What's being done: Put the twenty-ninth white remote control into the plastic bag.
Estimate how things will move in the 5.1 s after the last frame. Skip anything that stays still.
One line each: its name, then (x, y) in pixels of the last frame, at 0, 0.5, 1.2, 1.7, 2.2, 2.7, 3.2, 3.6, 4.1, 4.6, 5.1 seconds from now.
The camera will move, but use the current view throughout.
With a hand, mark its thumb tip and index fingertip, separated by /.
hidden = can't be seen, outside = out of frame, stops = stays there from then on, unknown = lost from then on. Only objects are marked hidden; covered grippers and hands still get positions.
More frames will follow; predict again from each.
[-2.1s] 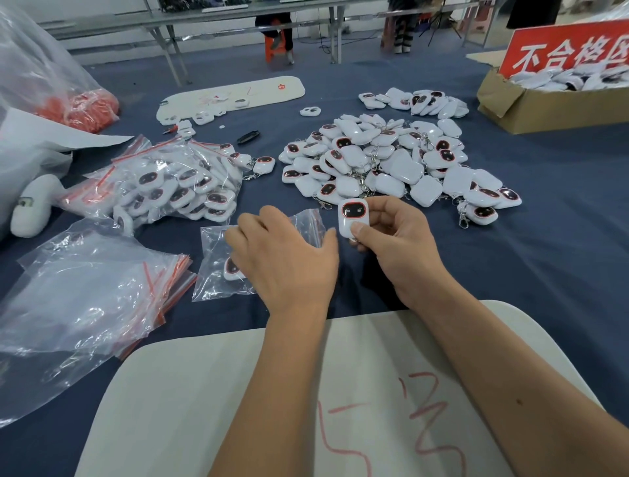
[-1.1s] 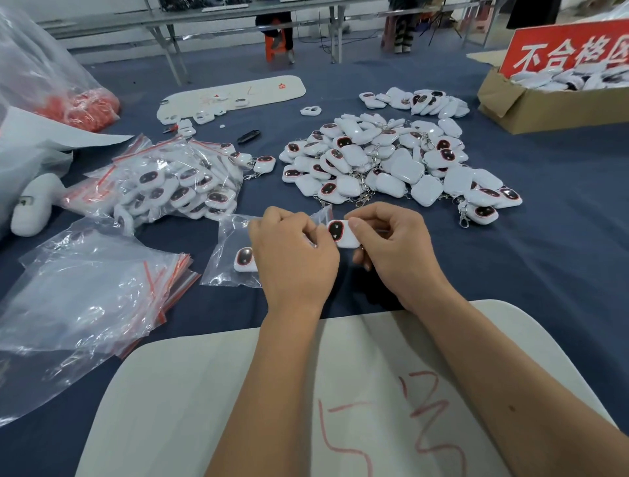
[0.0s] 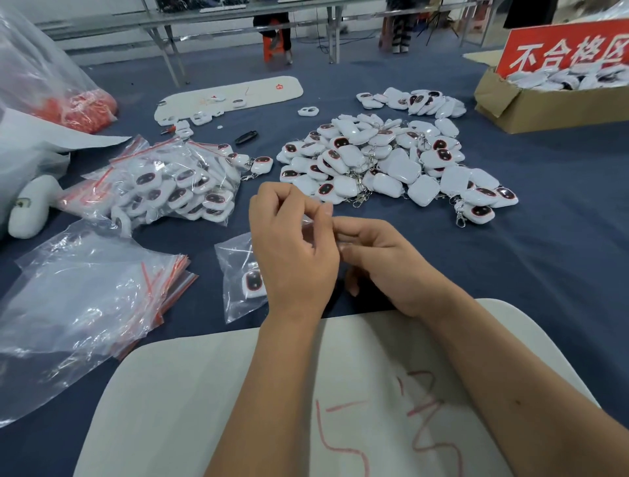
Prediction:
small clear zip bag: (267, 268) (280, 264) (283, 260) (276, 261) (269, 262) stops
white keychain remote: (478, 212) (478, 212) (408, 218) (352, 221) (343, 227) (342, 227) (350, 227) (349, 220) (359, 218) (361, 217) (356, 214)
left hand: (317, 206)/(314, 223) (336, 206)/(331, 221) (377, 247)/(370, 259) (337, 217)/(346, 212) (334, 219)/(340, 218) (334, 219)/(343, 214) (339, 223)/(349, 208) (337, 214)/(343, 206) (335, 231)/(294, 219) (337, 227)/(295, 229) (308, 225)/(313, 239)
right hand: (335, 248)/(304, 229) (351, 251)/(330, 259) (403, 222)/(397, 209) (352, 226)/(352, 174) (345, 233)/(337, 213) (346, 223)/(337, 212) (354, 221)/(345, 215) (344, 231)/(342, 208) (352, 228)/(354, 207) (354, 224)/(358, 202) (366, 211)/(364, 204)

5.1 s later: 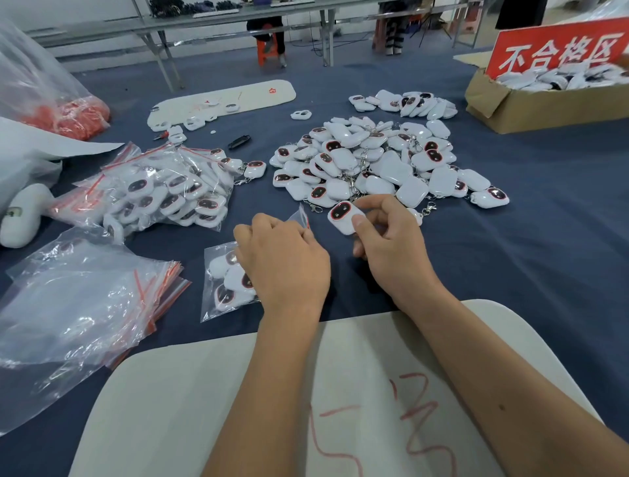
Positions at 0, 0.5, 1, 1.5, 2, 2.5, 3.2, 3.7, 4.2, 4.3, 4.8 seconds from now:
small clear zip bag: (258, 267) (278, 262) (287, 259) (281, 262) (278, 260) (281, 265) (268, 264) stops
white keychain remote: (347, 217) (358, 217) (370, 216) hidden hidden hidden hidden hidden hidden hidden hidden
white keychain remote: (411, 217) (411, 217) (411, 217) (411, 217) (411, 217) (397, 219) (335, 233) (332, 234) (335, 232) (340, 234) (342, 233)
left hand: (301, 229)/(306, 243) (343, 251)/(331, 257) (316, 222)/(305, 242) (331, 213)/(324, 232) (328, 208)/(321, 231) (369, 239)/(360, 247) (327, 219)/(331, 224) (325, 220)/(328, 225) (329, 221)/(330, 221) (333, 224)/(334, 221) (336, 224)/(333, 219)
right hand: (358, 214)/(356, 207) (342, 219)/(337, 248) (363, 204)/(360, 209) (341, 226)/(345, 229) (337, 248)/(332, 263) (398, 235)/(385, 209) (336, 241)/(335, 212) (335, 243)/(332, 221) (341, 227)/(335, 219) (346, 225)/(339, 221) (347, 226)/(342, 224)

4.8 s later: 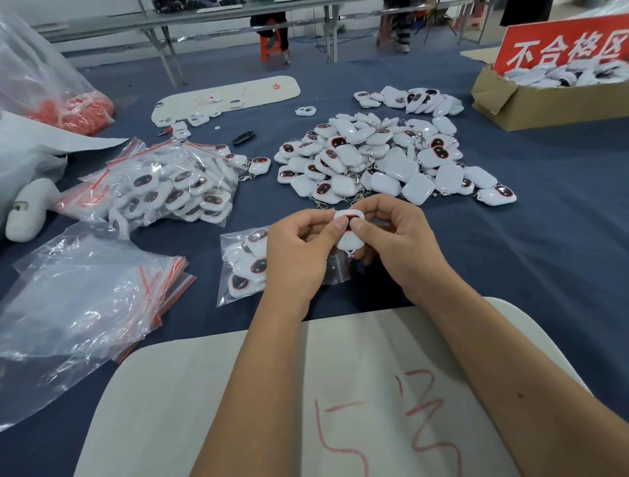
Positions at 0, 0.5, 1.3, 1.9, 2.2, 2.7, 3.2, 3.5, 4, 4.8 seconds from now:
white keychain remote: (349, 229) (345, 220) (371, 199) (373, 187) (352, 207) hidden hidden hidden hidden hidden
white keychain remote: (418, 190) (418, 190) (418, 190) (418, 190) (418, 190) (418, 190) (418, 190) (418, 190) (416, 189) (364, 233)
left hand: (342, 220)/(339, 215) (335, 212)/(333, 212) (332, 234)/(319, 235) (325, 230)/(332, 234) (308, 221)/(316, 224) (324, 213)/(328, 217) (306, 204)/(309, 209) (323, 210)/(325, 214) (363, 250)/(366, 250) (356, 237)/(357, 226)
right hand: (352, 222)/(348, 220) (345, 228)/(341, 211) (368, 208)/(364, 199) (364, 194)/(357, 200) (345, 217)/(346, 217) (332, 248)/(327, 230) (331, 251)/(313, 248) (357, 244)/(331, 230) (387, 223)/(389, 193) (358, 202)/(364, 220)

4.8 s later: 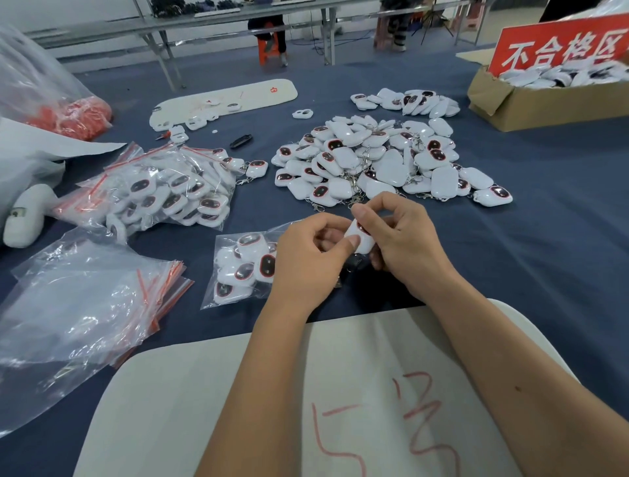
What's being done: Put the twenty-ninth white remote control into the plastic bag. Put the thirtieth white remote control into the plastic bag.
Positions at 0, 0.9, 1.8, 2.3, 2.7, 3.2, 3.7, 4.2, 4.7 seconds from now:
white keychain remote: (361, 236) (337, 232) (345, 232) (343, 222) (354, 212) (353, 213) (346, 206) hidden hidden
left hand: (353, 239)/(354, 229) (325, 220)/(331, 223) (333, 222)/(336, 226) (318, 211)/(325, 222) (338, 227)/(308, 236) (307, 238)/(308, 249) (299, 230)/(307, 239) (310, 217)/(304, 235) (331, 217)/(326, 232)
right hand: (354, 205)/(360, 222) (352, 228)/(342, 224) (352, 223)/(345, 225) (345, 228)/(340, 227) (356, 221)/(352, 223) (356, 220)/(351, 223) (342, 216)/(336, 208) (317, 252)/(313, 255) (351, 234)/(331, 239)

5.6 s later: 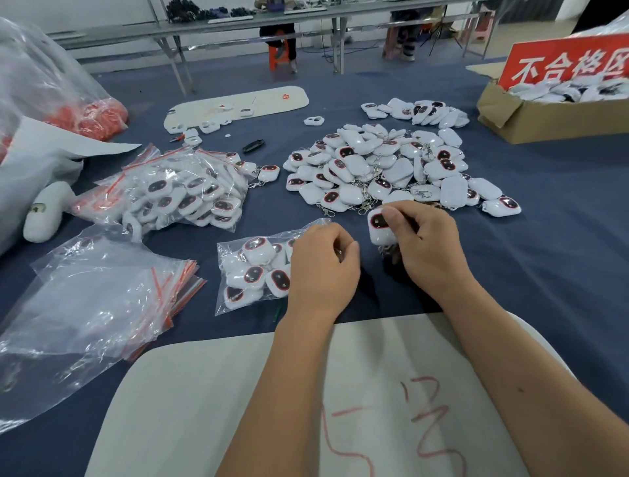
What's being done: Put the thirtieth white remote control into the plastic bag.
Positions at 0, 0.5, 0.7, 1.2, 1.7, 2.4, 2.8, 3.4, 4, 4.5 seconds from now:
white keychain remote: (382, 226) (357, 239) (356, 238) (360, 240) (362, 241) (364, 231) (369, 225) (394, 210) (374, 214) (363, 219)
left hand: (349, 243)/(350, 253) (350, 228)/(350, 239) (348, 229)/(350, 238) (352, 231)/(356, 238) (354, 232)/(353, 232) (324, 220)/(330, 224) (351, 241)/(314, 247) (324, 246)/(324, 256) (327, 253)/(302, 243) (314, 252)/(308, 246)
right hand: (391, 206)/(380, 218) (366, 240)/(354, 216) (365, 240)/(354, 216) (364, 233)/(355, 229) (364, 232)/(355, 228) (362, 241)/(358, 225) (368, 234)/(365, 219) (386, 211)/(390, 211) (366, 217)/(367, 218) (356, 223)/(354, 225)

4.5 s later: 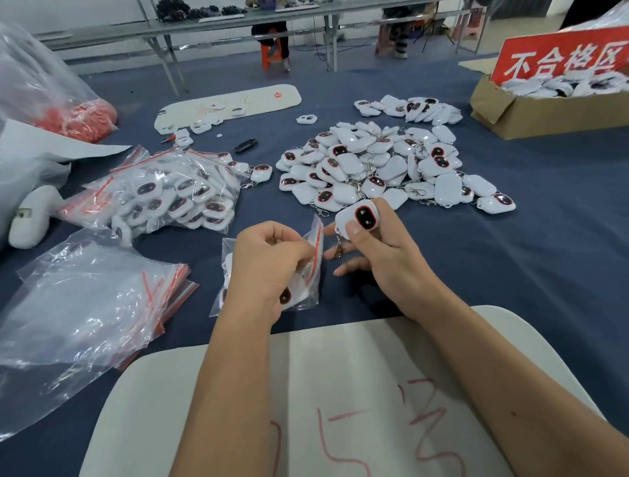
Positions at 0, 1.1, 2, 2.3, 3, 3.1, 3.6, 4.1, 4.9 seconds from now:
white keychain remote: (357, 218) (334, 245) hidden hidden hidden hidden hidden hidden hidden
white keychain remote: (393, 198) (393, 198) (382, 215) (377, 215) (355, 242) (353, 243) (357, 242) (355, 237) (366, 227)
left hand: (308, 252)/(302, 246) (320, 230)/(317, 230) (357, 261)/(359, 262) (346, 246)/(343, 243) (347, 233)/(345, 238) (347, 233)/(345, 238) (347, 234)/(346, 236) (342, 227)/(343, 232) (329, 245)/(304, 245)
right hand: (350, 223)/(349, 224) (334, 260)/(334, 262) (380, 233)/(375, 200) (383, 213)/(377, 220) (367, 222)/(349, 234) (366, 223)/(348, 235) (364, 231)/(350, 234) (354, 244)/(346, 231) (366, 234)/(360, 221)

